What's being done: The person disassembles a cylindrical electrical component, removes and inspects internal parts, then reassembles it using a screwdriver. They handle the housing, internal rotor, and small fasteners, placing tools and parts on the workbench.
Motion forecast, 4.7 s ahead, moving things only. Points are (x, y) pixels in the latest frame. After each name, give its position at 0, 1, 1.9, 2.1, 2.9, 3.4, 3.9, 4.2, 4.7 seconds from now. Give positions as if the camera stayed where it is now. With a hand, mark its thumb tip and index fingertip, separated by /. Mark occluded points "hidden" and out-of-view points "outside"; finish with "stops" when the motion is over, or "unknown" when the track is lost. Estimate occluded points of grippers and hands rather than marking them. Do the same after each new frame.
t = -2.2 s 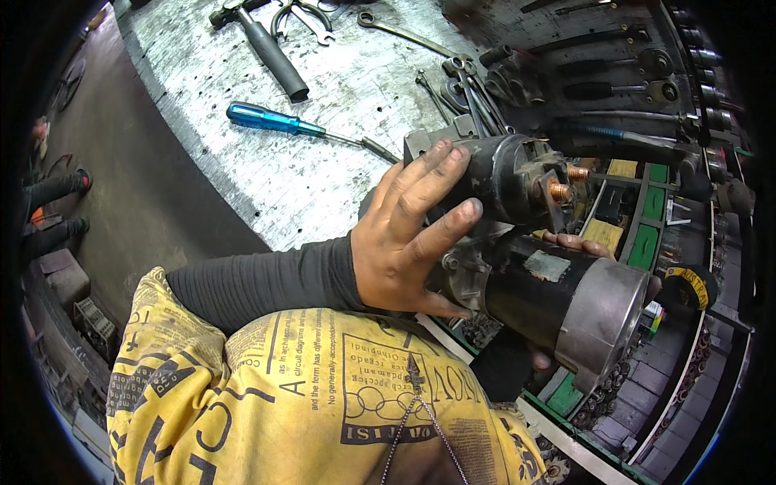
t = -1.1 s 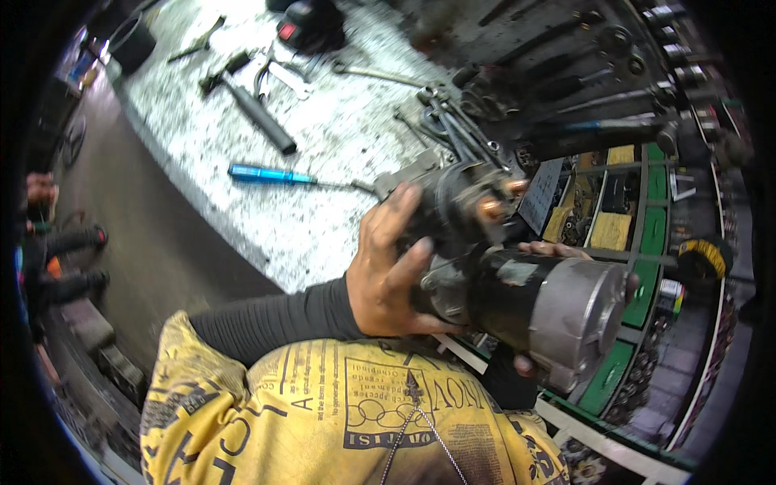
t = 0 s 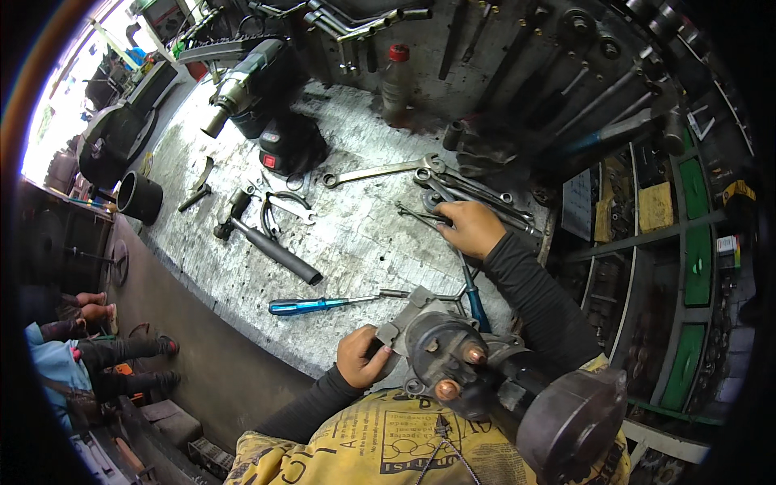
dark blue screwdriver: (474, 298) (474, 298) (474, 298) (474, 298) (474, 298) (474, 298) (474, 298) (474, 298) (517, 277)
long thin through bolt: (421, 219) (387, 242) (425, 245) stops
long thin through bolt: (420, 213) (420, 213) (382, 234) (423, 234) stops
ratchet with black grip: (446, 205) (446, 205) (446, 205) (446, 205) (471, 215) (471, 215) (463, 197) (476, 202) (476, 202)
dark steel ring wrench: (441, 190) (441, 190) (441, 190) (441, 190) (460, 185) stops
steel socket extension bar: (491, 209) (491, 209) (491, 209) (491, 209) (464, 195) (464, 196) (460, 187) (470, 194) (470, 194)
right hand: (441, 229)/(438, 217) (413, 244)/(412, 240) (396, 229)/(397, 223) (457, 184)/(453, 172) (489, 207)/(478, 191) (483, 231)/(485, 219) (474, 206)/(475, 192) (462, 295)/(461, 268) (506, 292)/(506, 259)

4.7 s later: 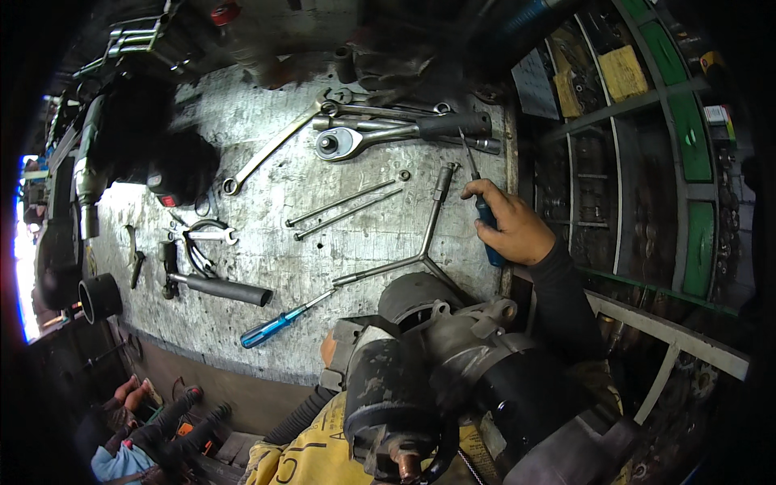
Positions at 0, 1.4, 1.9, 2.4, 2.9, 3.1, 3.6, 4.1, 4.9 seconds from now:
dark blue screwdriver: (485, 216) (510, 363) stops
small metal screw: (457, 166) (454, 170) (700, 376) outside hidden hidden hidden hidden hidden
left hand: (372, 344)/(364, 329) (373, 336)/(371, 320) (332, 341)/(329, 334) (364, 484)/(353, 469) outside outside outside outside outside
right hand: (479, 226)/(466, 188) (464, 172)/(449, 159) (672, 324)/(702, 319) (634, 404)/(640, 419) (627, 413)/(611, 435) (636, 406)/(617, 427) outside (563, 482)/outside (479, 272)/(475, 248)

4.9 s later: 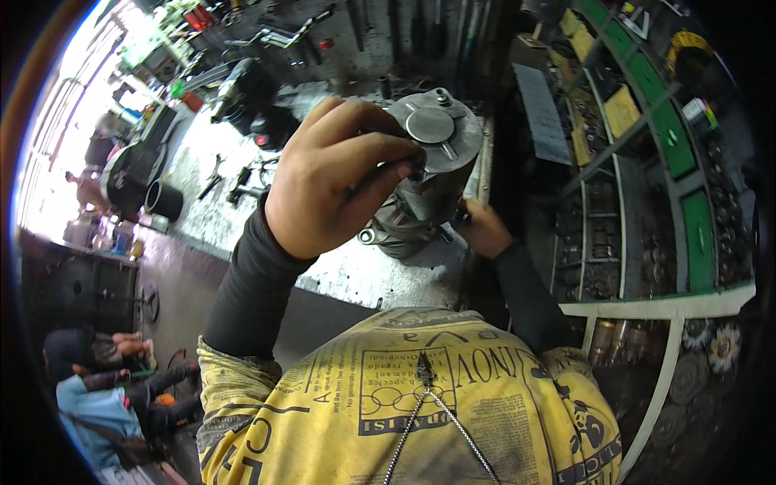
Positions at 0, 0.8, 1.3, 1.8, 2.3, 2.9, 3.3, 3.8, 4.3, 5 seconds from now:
bright blue translucent screwdriver: hidden hidden hidden (548, 306) (508, 2) outside outside (406, 11) stops
left hand: (393, 160)/(411, 144) (408, 158)/(407, 139) (428, 159)/(429, 137) (411, 159)/(418, 140) (401, 175)/(410, 148) (396, 181)/(391, 141) (394, 172)/(381, 113) (412, 71)/(423, 36) (423, 79)/(433, 45) (433, 86)/(442, 51)
right hand: (455, 215)/(452, 196) (340, 285)/(327, 277) (304, 245)/(298, 235) (504, 360)/(585, 212) unknown

